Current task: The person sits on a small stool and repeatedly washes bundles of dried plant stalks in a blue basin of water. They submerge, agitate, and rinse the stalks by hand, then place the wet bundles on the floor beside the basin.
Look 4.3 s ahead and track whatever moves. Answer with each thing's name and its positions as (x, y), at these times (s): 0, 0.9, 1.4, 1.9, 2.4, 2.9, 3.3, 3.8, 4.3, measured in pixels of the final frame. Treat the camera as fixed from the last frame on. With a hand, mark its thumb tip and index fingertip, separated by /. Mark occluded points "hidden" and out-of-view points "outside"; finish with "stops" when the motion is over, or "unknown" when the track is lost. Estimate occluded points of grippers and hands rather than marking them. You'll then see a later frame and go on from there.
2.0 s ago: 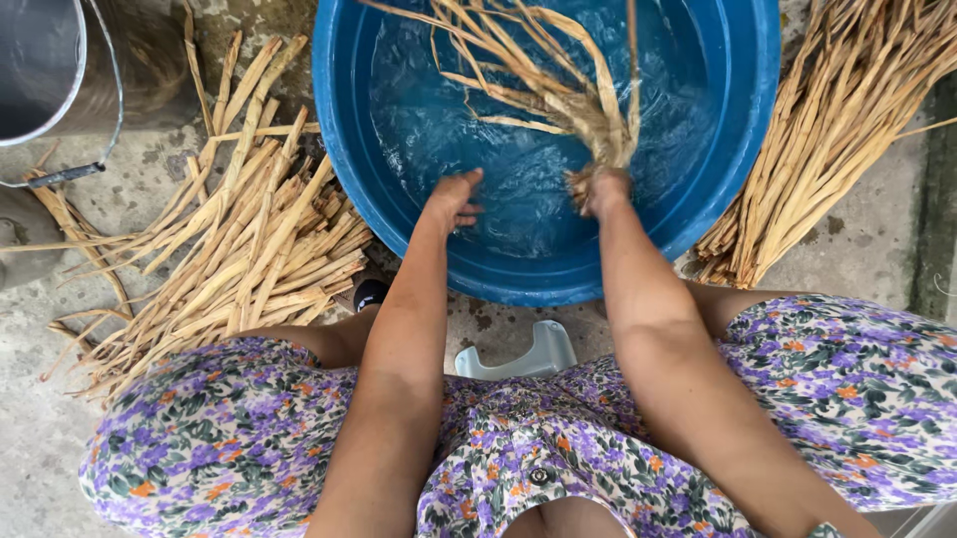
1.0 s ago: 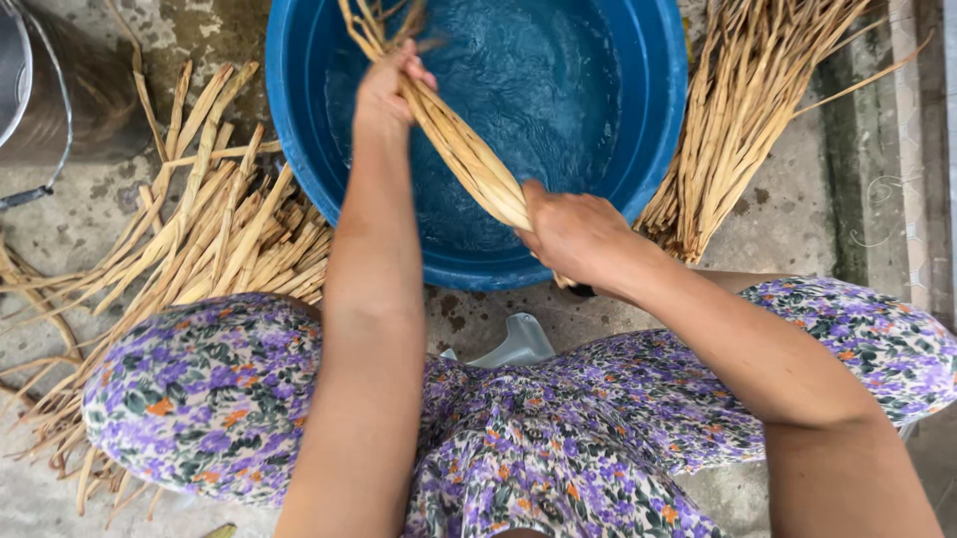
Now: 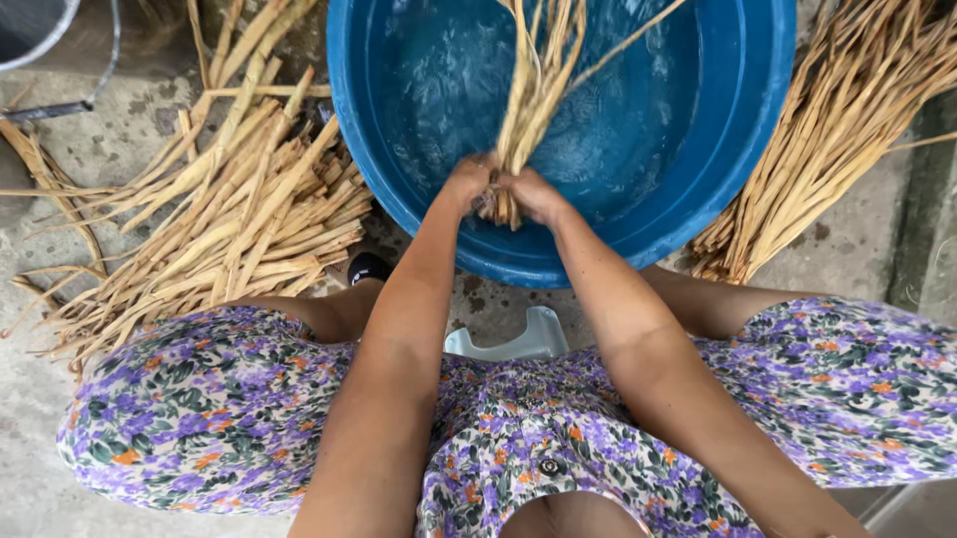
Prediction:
bundle of dried plant stalks: (535, 90) (526, 90) (555, 72) (511, 57) (555, 143) (446, 61) (560, 100) (529, 79) (598, 106)
left hand: (506, 131)/(507, 145) (505, 194)/(497, 192) (546, 198)/(519, 202) (424, 150)/(406, 173) (482, 244)/(468, 241) (442, 171)/(422, 187) (489, 189)/(468, 174) (476, 187)/(459, 163) (502, 165)/(501, 168)
right hand: (491, 166)/(483, 161) (538, 120)/(532, 129) (524, 71)/(523, 82) (654, 13)/(584, 39) (594, 46)/(579, 62) (403, 102)/(403, 101) (712, 13)/(666, 7) (486, 109)/(491, 100) (563, 132)/(564, 136)

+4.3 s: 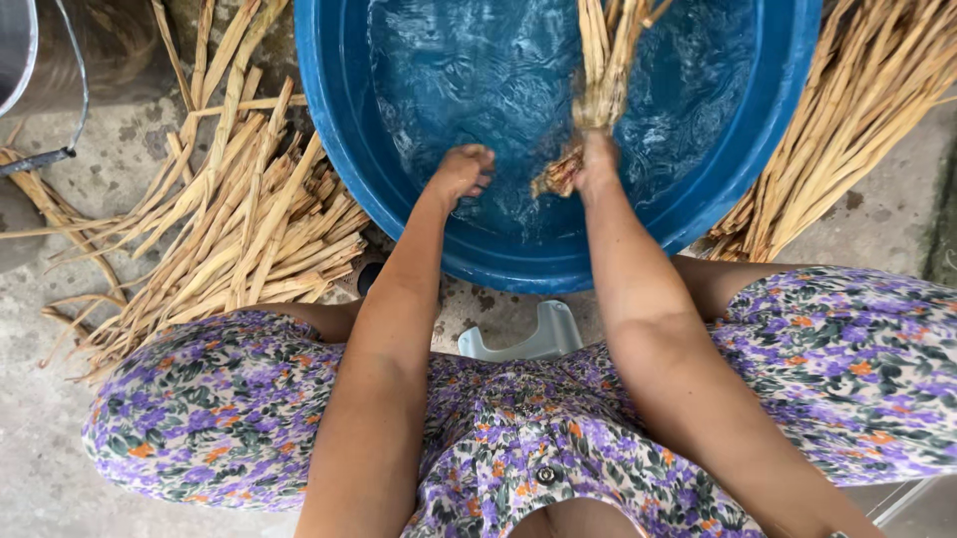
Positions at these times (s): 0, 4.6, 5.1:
bundle of dried plant stalks: hidden (133, 235) (327, 179)
left hand: (505, 148)/(505, 150) (125, 141)/(114, 140) unknown
right hand: (567, 107)/(568, 111) (743, 40)/outside unknown

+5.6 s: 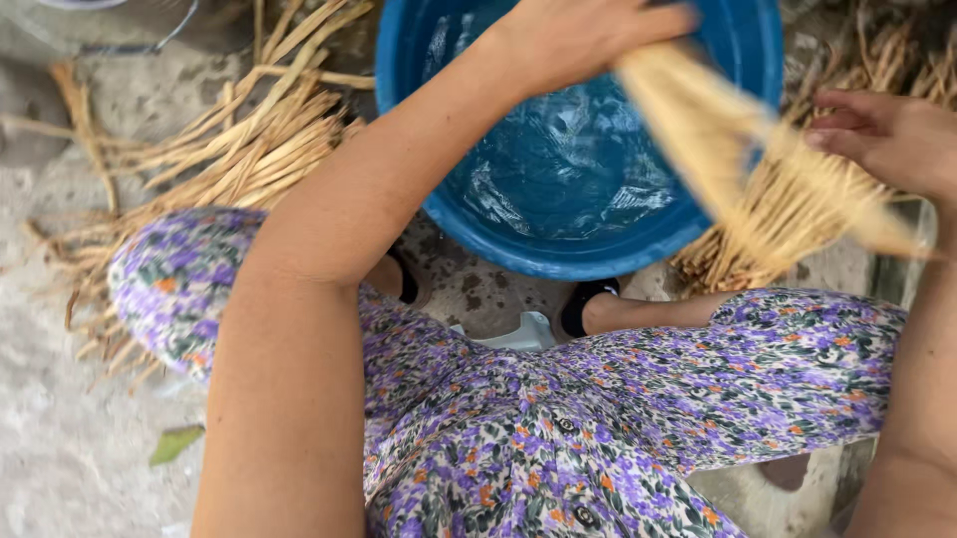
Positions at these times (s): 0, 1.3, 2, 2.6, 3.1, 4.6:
bundle of dried plant stalks: (703, 127) (489, 107) (468, 51) (477, 37) (483, 40) (537, 66)
left hand: (632, 46)/(684, 32) (508, 136)/(520, 155) (492, 121)/(509, 109) (479, 103)/(496, 113) (514, 143)/(529, 156) (529, 144)/(507, 140)
right hand: (811, 145)/(821, 106) (518, 136)/(522, 135) (475, 138)/(495, 118) (507, 153)/(517, 152) (495, 138)/(523, 130) (593, 109)/(575, 122)

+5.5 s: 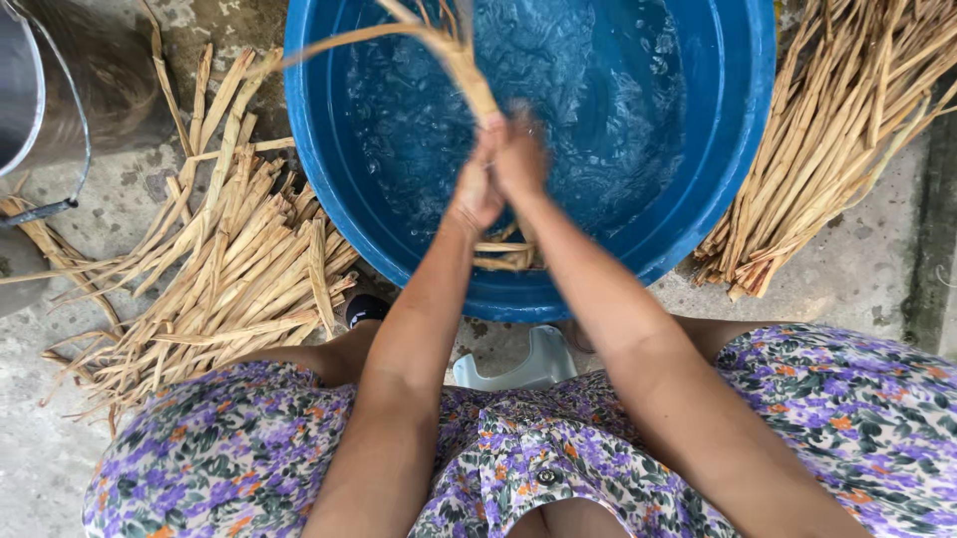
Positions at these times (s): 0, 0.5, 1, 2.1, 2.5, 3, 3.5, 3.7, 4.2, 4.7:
bundle of dried plant stalks: (476, 97) (454, 112) (551, 170) (473, 195) (511, 201) (502, 230) (512, 128) (512, 128) (513, 135) (504, 160)
left hand: (479, 109)/(520, 103) (467, 132)/(489, 114) (551, 195)/(538, 169) (456, 129)/(469, 96) (536, 139)/(546, 145) (584, 146)/(578, 174) (417, 64)/(367, 34) (488, 147)/(443, 94) (485, 86)/(483, 97) (476, 170)/(469, 177)
right hand: (484, 112)/(519, 89) (462, 134)/(474, 114) (556, 54)/(559, 52) (440, 139)/(450, 110) (534, 109)/(530, 111) (576, 40)/(557, 88) (599, 73)/(592, 67) (592, 88)/(597, 90) (553, 100)/(558, 84) (527, 129)/(529, 136)

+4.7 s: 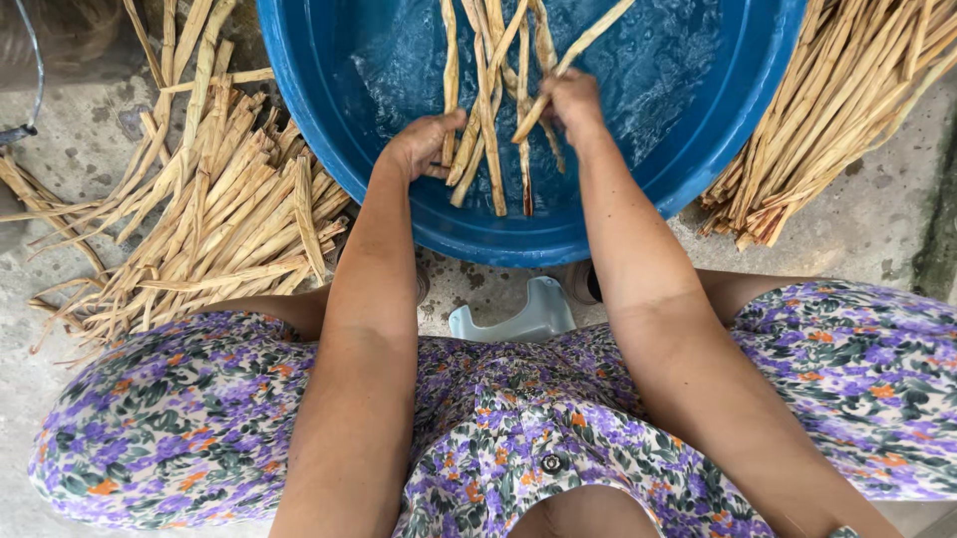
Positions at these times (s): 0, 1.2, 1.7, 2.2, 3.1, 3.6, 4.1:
bundle of dried plant stalks: (501, 90) (497, 88) (481, 81) (494, 73) (522, 30) (563, 103) (498, 28)
left hand: (472, 105)/(465, 116) (512, 156)/(504, 147) (490, 130)/(485, 129) (501, 130)/(493, 129) (520, 151)/(502, 150) (486, 221)/(465, 198) (416, 134)/(410, 162)
right hand: (528, 57)/(530, 66) (504, 150)/(498, 148) (516, 139)/(515, 146) (520, 131)/(515, 132) (461, 83)/(479, 68) outside (386, 71)/(393, 44)

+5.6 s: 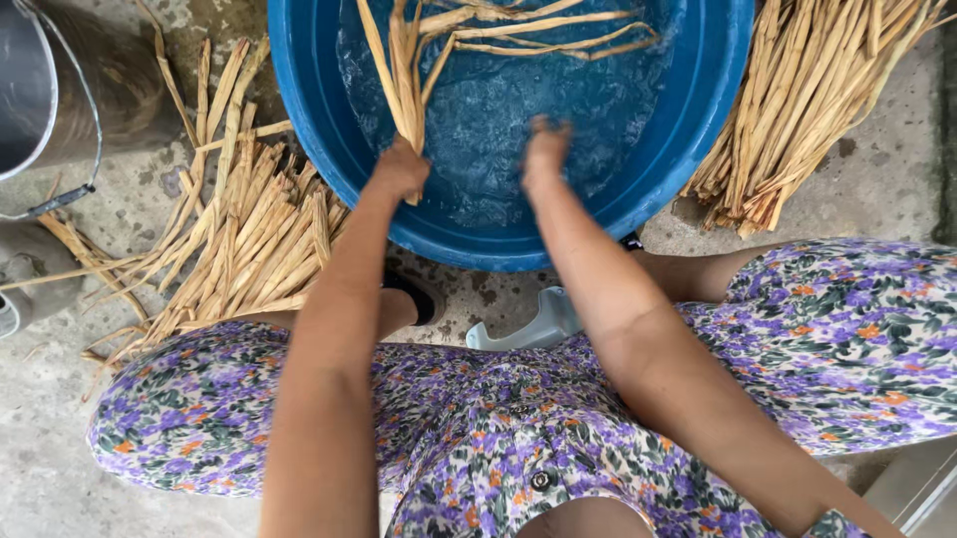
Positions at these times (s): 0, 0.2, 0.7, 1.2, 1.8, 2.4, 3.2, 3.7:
bundle of dried plant stalks: (426, 52) (446, 56) (485, 60) (574, 83) (517, 88) (499, 85) (588, 53) hidden
left hand: (426, 153)/(413, 148) (457, 171)/(432, 154) (532, 191)/(538, 170) (541, 211)/(515, 202) (521, 197)/(501, 196) (459, 182)/(451, 177) (625, 87)/(665, 89) unknown
right hand: (539, 100)/(561, 101) (426, 145)/(455, 111) (455, 151)/(475, 114) (564, 18)/(560, 39) (493, 84)/(496, 94) (493, 135)/(542, 104) (624, 136)/(653, 61) unknown

